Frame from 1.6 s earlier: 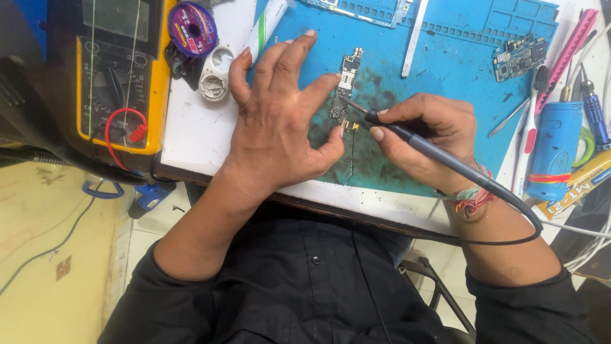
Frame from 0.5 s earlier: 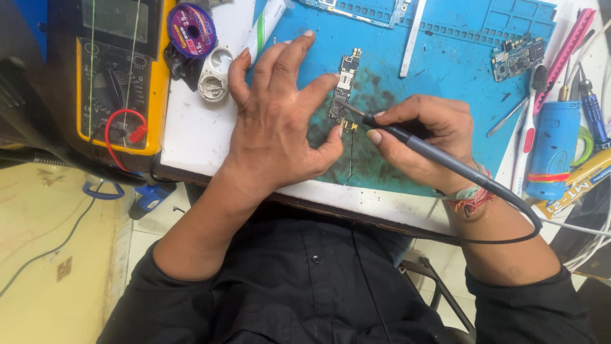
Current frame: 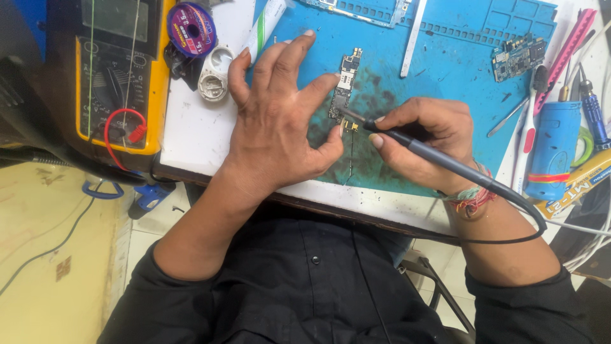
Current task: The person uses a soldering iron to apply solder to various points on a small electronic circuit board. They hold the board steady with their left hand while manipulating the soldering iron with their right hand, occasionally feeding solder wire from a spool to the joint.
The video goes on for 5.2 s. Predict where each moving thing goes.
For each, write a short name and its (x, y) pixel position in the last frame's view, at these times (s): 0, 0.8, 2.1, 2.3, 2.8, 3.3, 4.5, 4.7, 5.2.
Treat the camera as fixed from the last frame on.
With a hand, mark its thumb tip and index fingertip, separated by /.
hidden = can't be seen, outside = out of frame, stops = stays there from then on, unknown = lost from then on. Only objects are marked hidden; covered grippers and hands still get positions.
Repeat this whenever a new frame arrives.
gray soldering iron: (420, 149) (421, 143) (437, 122) (438, 120) (441, 119) (438, 120) (441, 116) (439, 121) (402, 128)
purple spool of solder wick: (192, 30) (192, 30) (192, 30) (192, 30) (208, 46) (193, 75) (325, 84) (309, 98) (301, 107)
left hand: (336, 129)/(330, 85) (337, 130)/(329, 86) (289, 109)/(292, 74) (192, 63)/(186, 10) (201, 70)/(200, 33) (195, 79)/(192, 65) (328, 92)/(351, 67) (311, 106)/(336, 85) (314, 111)/(330, 92)
right hand: (378, 137)/(384, 126) (380, 131)/(389, 120) (406, 100)/(416, 96) (404, 99)/(414, 96) (407, 98)/(418, 94) (404, 97)/(414, 90) (411, 109)/(428, 59) (407, 105)/(418, 74) (359, 127)/(384, 88)

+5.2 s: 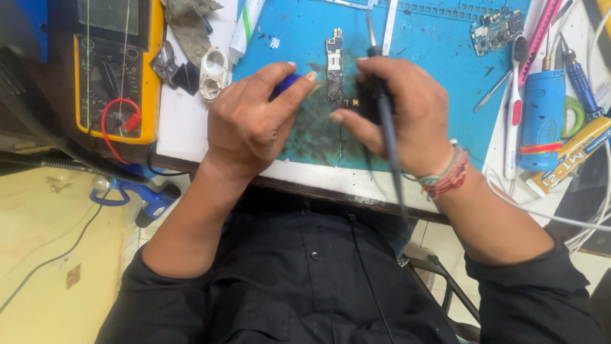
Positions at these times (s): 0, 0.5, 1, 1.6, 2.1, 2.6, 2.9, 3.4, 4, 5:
gray soldering iron: (385, 105) (381, 99) (397, 129) (387, 130) (380, 139) (382, 135) stops
narrow phone circuit board: (334, 69) (314, 68) (306, 67) stops
purple spool of solder wick: (286, 90) (279, 99) (277, 98) (277, 99) (280, 102) (283, 105) stops
left hand: (298, 93)/(312, 73) (291, 104)/(301, 82) (293, 102)/(297, 83) (291, 105)/(299, 82) (309, 108)/(303, 82) (314, 113)/(290, 52) (314, 115)/(296, 68) (310, 113)/(294, 73) stops
right hand: (344, 107)/(364, 66) (346, 90)/(353, 50) (364, 112)/(375, 99) (353, 116)/(363, 102) stops

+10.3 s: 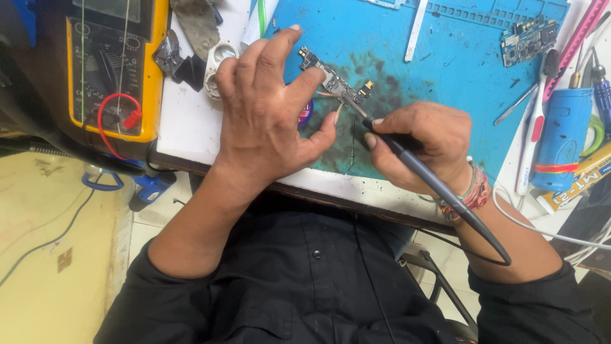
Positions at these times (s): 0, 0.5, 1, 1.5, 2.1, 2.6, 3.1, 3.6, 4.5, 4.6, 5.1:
right hand: (373, 135)/(384, 126) (369, 136)/(380, 127) (370, 134)/(380, 123) (367, 133)/(379, 120) (365, 136)/(376, 123) (364, 135)/(375, 123) (370, 135)/(379, 126) (370, 136)/(379, 125) (365, 135)/(372, 122) (368, 130)/(377, 117) (371, 130)/(380, 119)

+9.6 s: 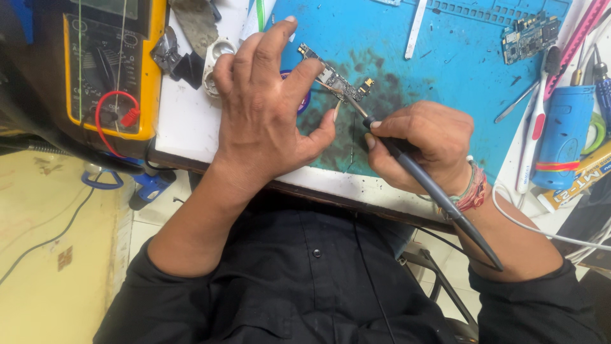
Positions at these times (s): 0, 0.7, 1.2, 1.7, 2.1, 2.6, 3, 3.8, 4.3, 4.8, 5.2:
gray soldering iron: (402, 160) (402, 157) (402, 154) (399, 151) (396, 149) (395, 153) (395, 155) (407, 150) (397, 127) (392, 147) (402, 118)
narrow phone circuit board: (328, 74) (328, 74) (328, 74) (328, 74) (328, 74) (328, 74) (328, 74) (328, 74) (341, 76) (388, 87) (367, 93)
left hand: (324, 113)/(310, 71) (325, 114)/(311, 71) (325, 113)/(310, 70) (325, 114)/(310, 68) (325, 114)/(305, 64) (327, 113)/(303, 61) (322, 115)/(303, 62) (315, 110)/(290, 56) (312, 103)/(270, 60) (320, 109)/(281, 58) (333, 113)/(301, 61)
right hand: (374, 136)/(379, 128) (374, 133)/(381, 124) (373, 131)/(381, 121) (371, 129)/(377, 119) (366, 129)/(372, 117) (363, 133)/(369, 122) (362, 138)/(367, 125) (375, 127)/(386, 114) (375, 120)/(378, 82) (364, 125)/(372, 107) (383, 100)/(389, 76)

